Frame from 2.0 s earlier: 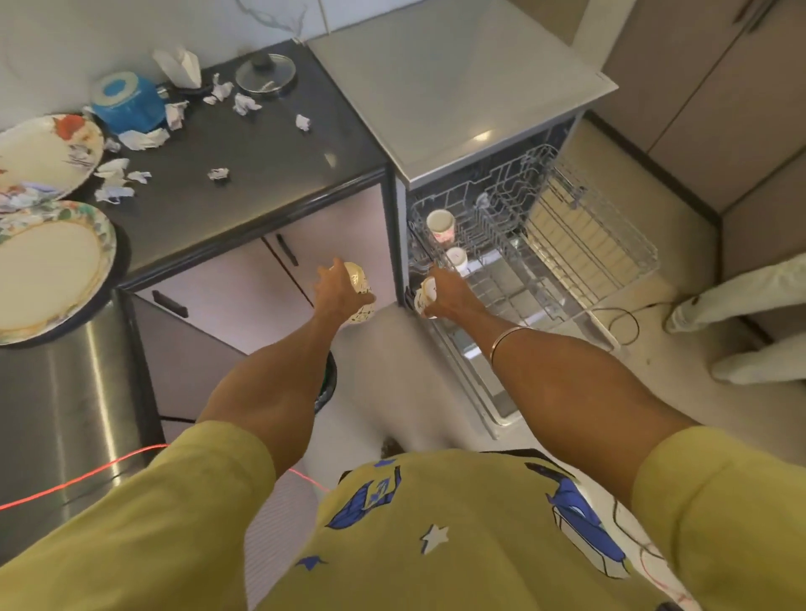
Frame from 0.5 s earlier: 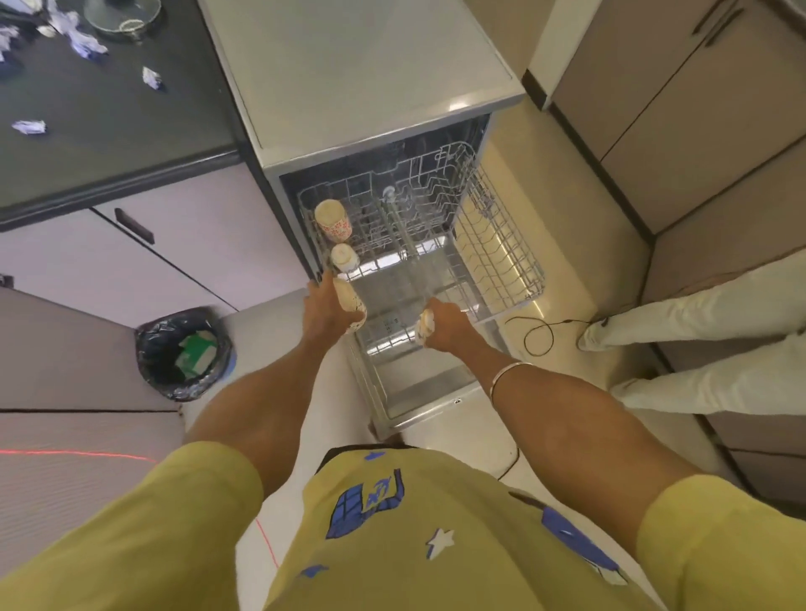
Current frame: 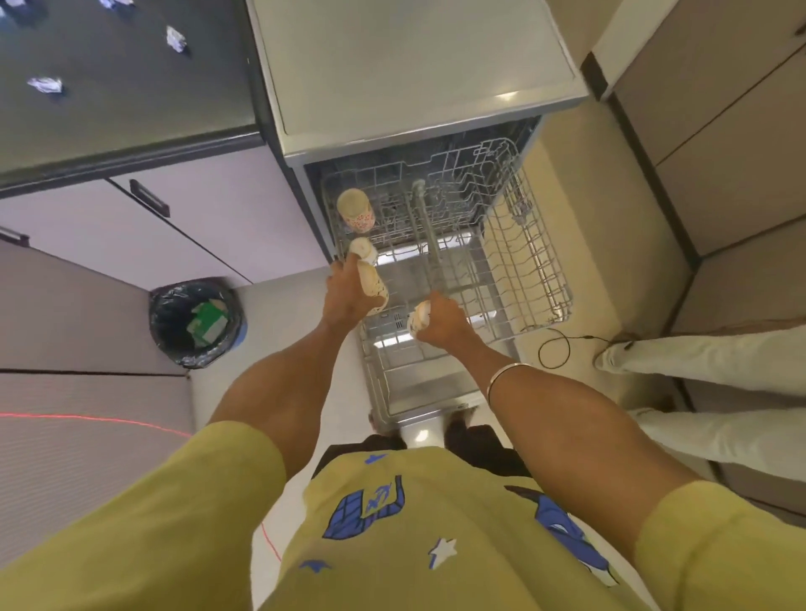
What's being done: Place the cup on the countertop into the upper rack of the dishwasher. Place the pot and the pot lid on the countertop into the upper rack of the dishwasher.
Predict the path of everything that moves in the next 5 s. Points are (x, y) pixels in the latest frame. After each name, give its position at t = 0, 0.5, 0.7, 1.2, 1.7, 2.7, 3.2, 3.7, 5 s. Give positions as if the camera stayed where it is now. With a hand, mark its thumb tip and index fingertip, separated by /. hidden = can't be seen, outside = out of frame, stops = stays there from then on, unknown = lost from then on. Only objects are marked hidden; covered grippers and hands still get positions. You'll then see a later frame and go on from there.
cream mug with dotted pattern: (371, 286) (381, 272) (383, 270) (379, 274) (381, 275) (374, 282) stops
small white cup with blue motif: (419, 317) (404, 317) (400, 322) hidden hidden (385, 320) stops
left hand: (389, 302)/(359, 259) (399, 282)/(364, 254) (397, 279)/(366, 258) (394, 285)/(363, 263) (396, 281)/(362, 261) (392, 313)/(371, 284) (381, 322)/(359, 302) (329, 345)/(311, 333) (58, 313)/(60, 301)
right hand: (412, 337)/(424, 303) (403, 329)/(408, 298) (401, 328)/(402, 300) (378, 322)/(377, 311) (384, 326)/(380, 306) (412, 299)/(409, 288) (417, 285)/(420, 275) (382, 304)/(383, 298) (109, 276)/(122, 258)

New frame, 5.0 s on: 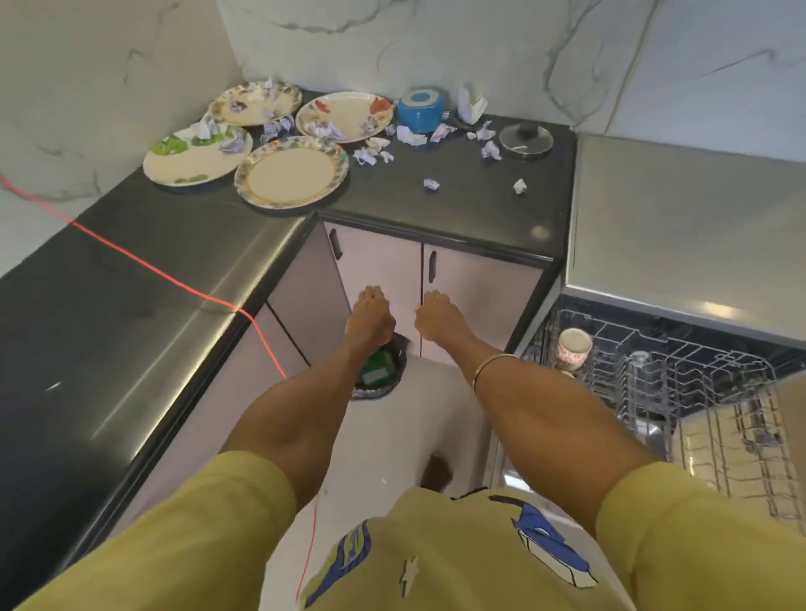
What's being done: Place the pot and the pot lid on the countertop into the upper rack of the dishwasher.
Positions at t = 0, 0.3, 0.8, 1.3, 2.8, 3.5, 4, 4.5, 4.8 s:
blue pot with black handle: (421, 111) (421, 111) (421, 111) (421, 111) (412, 117) (402, 118) (401, 138) (378, 173) (380, 193)
glass pot lid with black knob: (525, 139) (525, 139) (525, 139) (525, 139) (522, 138) (523, 128) (522, 144) (504, 206) (511, 240)
left hand: (374, 314)/(374, 307) (405, 247)/(400, 235) (438, 174)/(435, 170) (458, 132)/(455, 125) (465, 123)/(467, 120) (465, 117)/(467, 108) (464, 138)/(468, 131) (439, 183)/(446, 181) (442, 209)/(451, 206)
right hand: (419, 308)/(426, 301) (451, 237)/(458, 235) (484, 170)/(488, 172) (513, 135)/(511, 135) (516, 131)/(531, 123) (514, 123)/(530, 111) (510, 139)/(527, 128) (490, 198)/(515, 189) (495, 233)/(523, 224)

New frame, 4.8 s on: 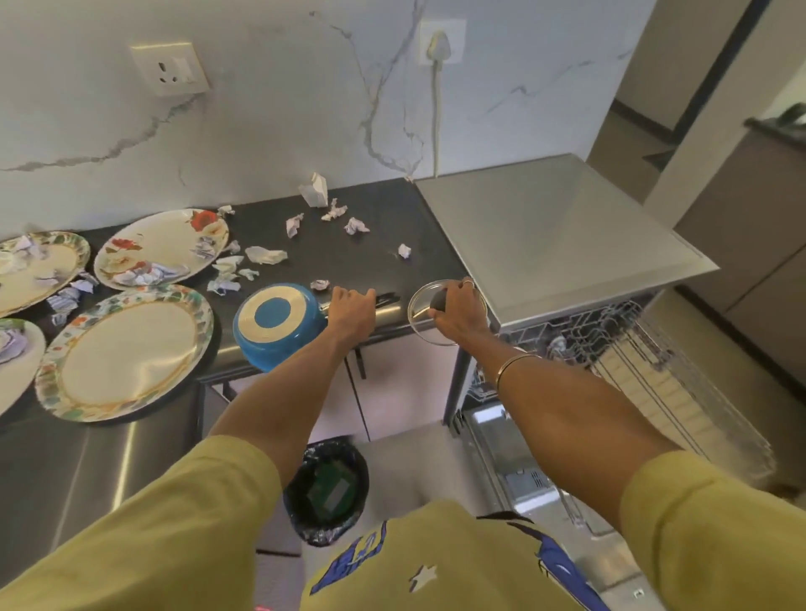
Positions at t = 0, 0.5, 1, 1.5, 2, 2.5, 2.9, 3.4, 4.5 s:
blue pot with black handle: (277, 325) (341, 406) (393, 532) (452, 583) (577, 576) (667, 540) (647, 456) (625, 378) (593, 356)
glass pot lid with black knob: (442, 311) (517, 384) (580, 489) (668, 600) outside outside outside (748, 432) (673, 435)
left hand: (360, 312)/(365, 304) (434, 379)/(438, 370) (499, 491)/(498, 477) (570, 567)/(566, 543) (692, 584)/(684, 552) (771, 546)/(763, 526) (733, 462)/(728, 451) (695, 378)/(692, 369) (640, 381)/(643, 374)
right hand: (428, 314)/(447, 293) (506, 392)/(524, 365) (578, 501)/(592, 468) outside/(693, 584) outside outside outside (763, 432)/(767, 415) (683, 435)/(678, 415)

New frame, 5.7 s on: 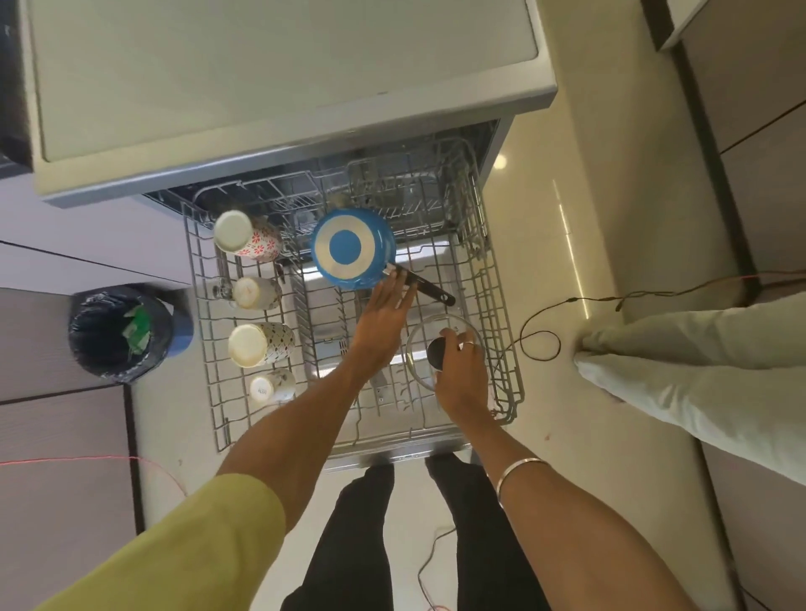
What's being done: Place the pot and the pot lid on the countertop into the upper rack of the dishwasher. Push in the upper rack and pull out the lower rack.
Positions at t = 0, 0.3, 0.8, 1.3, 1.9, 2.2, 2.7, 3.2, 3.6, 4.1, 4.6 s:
upper dishwasher rack: (353, 309) (353, 309) (353, 309) (353, 309) (353, 309) (358, 305) (350, 272) (348, 249) (345, 249) (341, 212) (335, 167)
left hand: (383, 318)/(410, 279) (373, 355)/(387, 312) (342, 427)/(351, 385) (294, 484)/(308, 454) (340, 452)/(339, 427) (344, 438)/(344, 418) (334, 393)/(334, 366) (325, 336)/(314, 313) (320, 328)/(302, 309) (318, 284)/(304, 258) (308, 230)/(302, 210)
right hand: (432, 380)/(445, 335) (435, 377)/(447, 338) (426, 436)/(420, 406) (398, 490)/(384, 452) (396, 447)/(387, 427) (395, 433)/(389, 411) (384, 382)/(379, 357) (376, 334)/(366, 311) (374, 322)/(371, 297) (366, 278)/(368, 252) (353, 226)/(358, 192)

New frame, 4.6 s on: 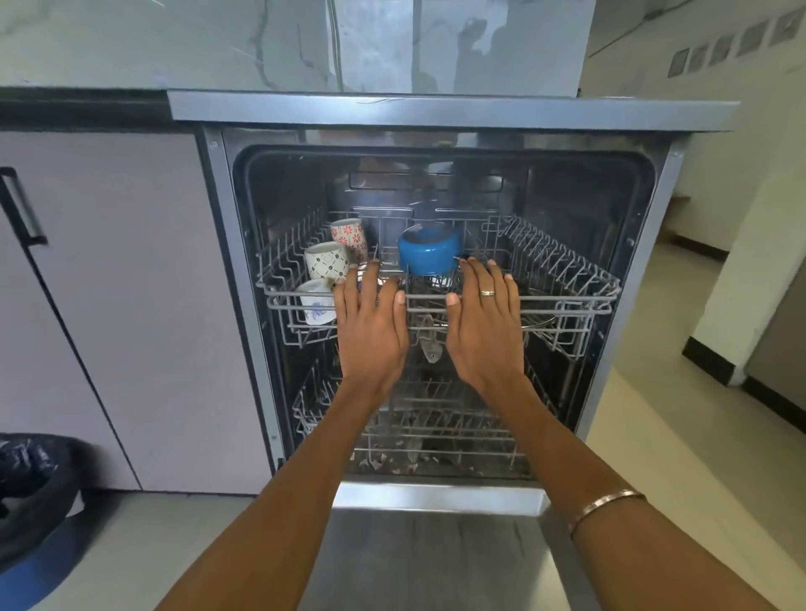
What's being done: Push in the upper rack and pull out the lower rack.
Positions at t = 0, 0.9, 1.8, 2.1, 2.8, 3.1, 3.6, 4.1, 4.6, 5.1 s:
lower dishwasher rack: (426, 422) (426, 422) (426, 422) (426, 422) (423, 397) (424, 394) (424, 412) (428, 450) (434, 531) (434, 606)
left hand: (393, 293)/(391, 283) (397, 270)/(394, 250) (397, 314)/(384, 260) (399, 325)/(382, 257) (401, 412)/(413, 414) (403, 410)/(411, 402) (396, 447)/(408, 443) (402, 540)/(405, 558) outside outside
right hand: (459, 292)/(472, 264) (447, 271)/(459, 246) (446, 312)/(450, 242) (447, 323)/(456, 256) (444, 412)/(447, 405) (444, 411)/(445, 403) (448, 447)/(449, 444) (470, 547)/(452, 542) outside outside

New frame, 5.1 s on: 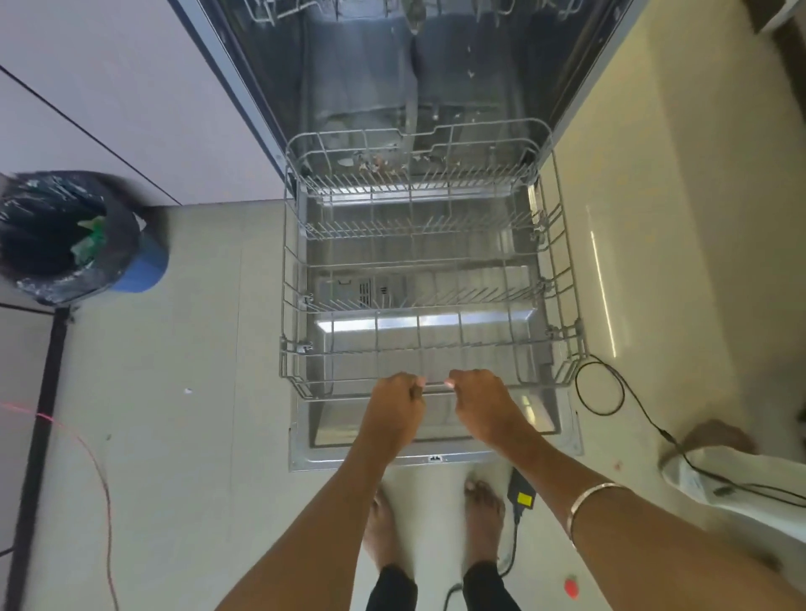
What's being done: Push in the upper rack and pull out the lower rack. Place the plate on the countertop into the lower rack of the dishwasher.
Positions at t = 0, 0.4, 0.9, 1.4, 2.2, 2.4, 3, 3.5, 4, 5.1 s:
lower dishwasher rack: (426, 265) (425, 260) (427, 253) (423, 238) stops
left hand: (415, 385)/(420, 397) (415, 378)/(416, 395) (415, 376)/(409, 366) (433, 428)/(412, 390) outside/(392, 509) outside/(357, 534) outside outside outside outside
right hand: (464, 390)/(448, 385) (460, 384)/(448, 379) (461, 374)/(451, 376) (484, 424)/(493, 382) outside/(597, 516) outside/(589, 494) outside/(145, 492) outside outside outside

